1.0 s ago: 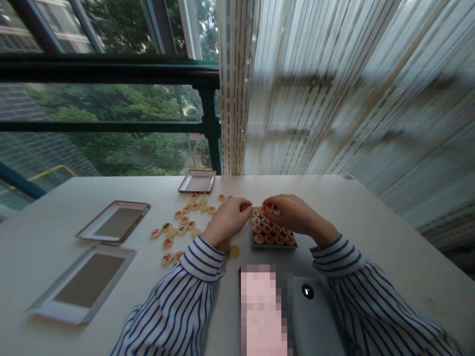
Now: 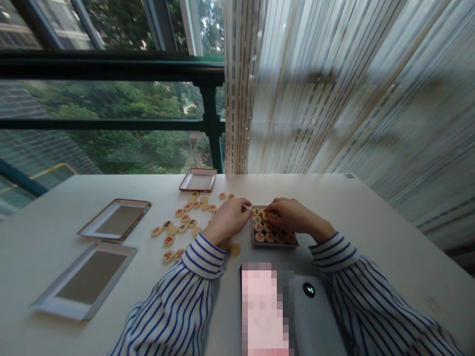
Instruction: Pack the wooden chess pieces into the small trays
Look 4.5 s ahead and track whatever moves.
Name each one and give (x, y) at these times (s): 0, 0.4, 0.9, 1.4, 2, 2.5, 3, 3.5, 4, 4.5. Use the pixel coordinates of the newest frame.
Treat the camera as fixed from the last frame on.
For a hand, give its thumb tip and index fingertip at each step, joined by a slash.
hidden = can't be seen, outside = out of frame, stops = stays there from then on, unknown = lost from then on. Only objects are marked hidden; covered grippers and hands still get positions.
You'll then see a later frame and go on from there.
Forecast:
left hand: (252, 210)/(252, 206) (251, 210)/(252, 206) (252, 210)/(252, 206) (252, 211)/(252, 207) (252, 211)/(252, 207) (242, 200)/(242, 195) (223, 185)/(223, 179) (211, 174)/(211, 177) (206, 182)/(205, 183) (174, 209)/(175, 208)
right hand: (266, 217)/(266, 216) (267, 218)/(268, 218) (272, 215)/(267, 216) (271, 216)/(268, 218) (271, 216)/(269, 219) (273, 204)/(267, 205) (262, 191)/(254, 191) (258, 191)/(252, 191) (254, 193)/(249, 194) (251, 195)/(247, 196)

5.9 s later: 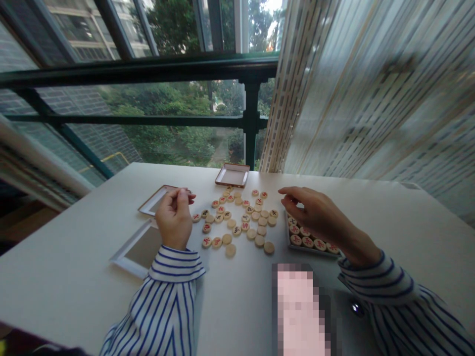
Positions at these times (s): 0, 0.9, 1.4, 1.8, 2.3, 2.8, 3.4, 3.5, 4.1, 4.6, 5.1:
round wooden chess piece: (196, 218) (196, 218) (196, 218) (195, 217) (193, 214) (201, 209) (225, 185) (235, 182) (278, 179) (290, 196) (292, 195)
left hand: (184, 192)/(188, 190) (187, 201)/(187, 196) (195, 215)/(195, 205) (198, 219)/(198, 208) (197, 213)/(196, 201) (207, 211)/(204, 199) (232, 188)/(223, 172) (242, 187)/(234, 171) (283, 187)/(279, 170) (295, 202)/(294, 188) (294, 200)/(290, 189)
right hand: (287, 201)/(279, 194) (279, 205)/(272, 200) (246, 201)/(241, 201) (225, 211)/(223, 216) (227, 217)/(225, 219) (242, 214)/(238, 215) (290, 201)/(280, 199) (296, 199)/(287, 196) (307, 195)/(299, 194) (298, 195)/(295, 199) (297, 195)/(292, 192)

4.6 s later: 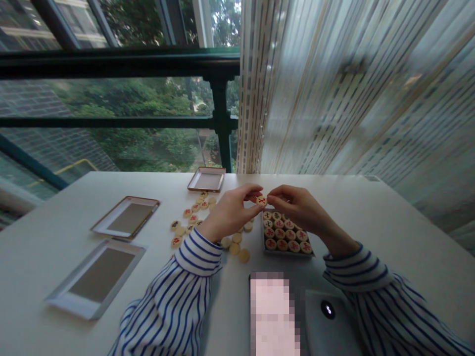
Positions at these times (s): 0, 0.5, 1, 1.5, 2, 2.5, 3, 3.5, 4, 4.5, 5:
round wooden chess piece: (261, 200) (263, 199) (262, 197) (263, 199) (264, 197) (264, 198) (264, 199) (262, 203) (266, 208) (270, 216) (270, 218)
left hand: (266, 206)/(265, 190) (265, 204)/(261, 192) (265, 202)/(262, 197) (265, 203)/(263, 199) (266, 203)/(264, 196) (264, 202)/(263, 197) (262, 200)/(262, 196) (261, 201)/(262, 200) (260, 203)/(260, 202) (257, 204)/(255, 202) (255, 203)/(254, 202)
right hand: (269, 198)/(267, 201) (267, 198)/(264, 194) (266, 199)/(260, 195) (268, 198)/(262, 198) (269, 196)/(265, 194) (268, 199)/(264, 196) (267, 201)/(263, 196) (266, 210)/(260, 200) (269, 213)/(263, 206) (274, 221)/(272, 219) (272, 222)/(275, 224)

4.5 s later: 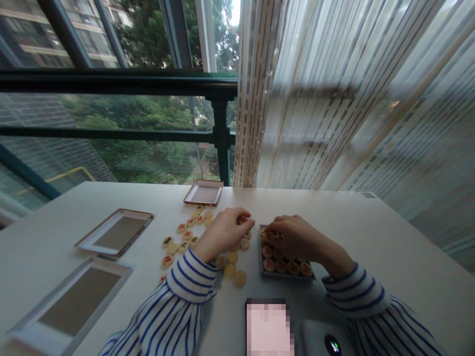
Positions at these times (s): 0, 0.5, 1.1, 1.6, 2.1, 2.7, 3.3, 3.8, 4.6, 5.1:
left hand: (254, 220)/(253, 218) (253, 220)/(251, 218) (251, 219)/(250, 216) (256, 241)/(250, 244) (262, 248)/(257, 252) (263, 249)/(257, 253) (261, 246)/(253, 250) (215, 204)/(213, 208) (209, 209)/(214, 208) (211, 208)/(215, 206)
right hand: (272, 238)/(270, 237) (270, 240)/(273, 242) (272, 239)/(273, 244) (274, 239)/(273, 242) (273, 240)/(274, 243) (272, 239)/(274, 242) (273, 239)/(273, 241) (268, 228)/(265, 229) (241, 221)/(234, 217) (235, 222)/(230, 221)

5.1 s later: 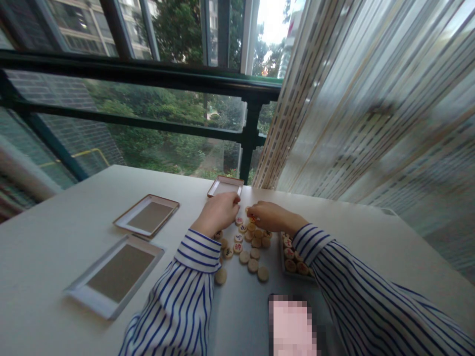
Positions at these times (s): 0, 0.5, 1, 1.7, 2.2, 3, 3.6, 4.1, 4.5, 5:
round wooden chess piece: (253, 216) (258, 210) (277, 213) (287, 224) (287, 224) (286, 223) (285, 223) (286, 220) stops
left hand: (239, 205)/(240, 203) (240, 201)/(241, 197) (275, 212)/(273, 210) (289, 225)/(289, 224) (288, 222)/(287, 222) (291, 228)/(287, 221) (289, 221)/(284, 214) (292, 225)/(285, 218) (290, 223)/(284, 216) (291, 220)/(284, 216)
right hand: (257, 221)/(251, 219) (260, 212)/(254, 207) (279, 218)/(276, 207) (292, 233)/(288, 222) (291, 231)/(289, 225) (294, 224)/(289, 226) (293, 228)/(284, 219) (295, 225)/(285, 218) stops

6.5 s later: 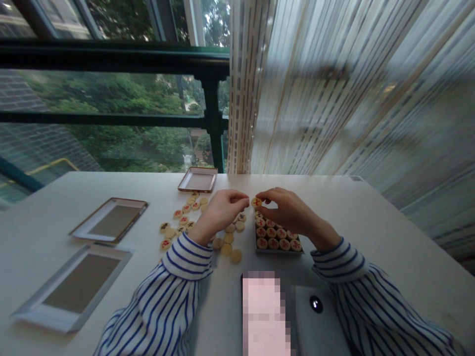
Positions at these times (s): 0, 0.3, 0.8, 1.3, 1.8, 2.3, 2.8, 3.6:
round wooden chess piece: (256, 203) (260, 203) (263, 209) stops
right hand: (259, 207)/(255, 199) (260, 208)/(259, 200) (265, 212)/(261, 207) (263, 213)/(263, 211) (263, 214)/(264, 212) (263, 214)/(263, 212) (264, 213)/(261, 213) (264, 213)/(259, 213)

